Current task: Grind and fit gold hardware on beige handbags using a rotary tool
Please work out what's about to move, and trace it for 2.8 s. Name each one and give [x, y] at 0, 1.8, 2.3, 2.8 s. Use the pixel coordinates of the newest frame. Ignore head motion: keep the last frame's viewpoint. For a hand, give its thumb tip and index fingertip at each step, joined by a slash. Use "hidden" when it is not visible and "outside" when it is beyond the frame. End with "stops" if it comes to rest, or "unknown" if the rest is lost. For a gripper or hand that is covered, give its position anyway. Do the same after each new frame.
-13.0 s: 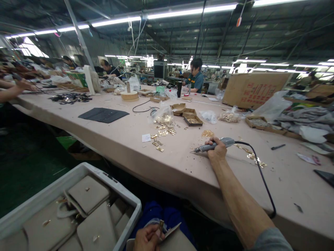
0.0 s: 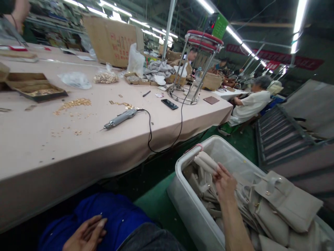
beige handbag: [208, 165] outside outside outside
right hand: [216, 167]/[217, 164] [52, 248]/[60, 205] [54, 249]/[63, 235] [58, 245]/[68, 232]

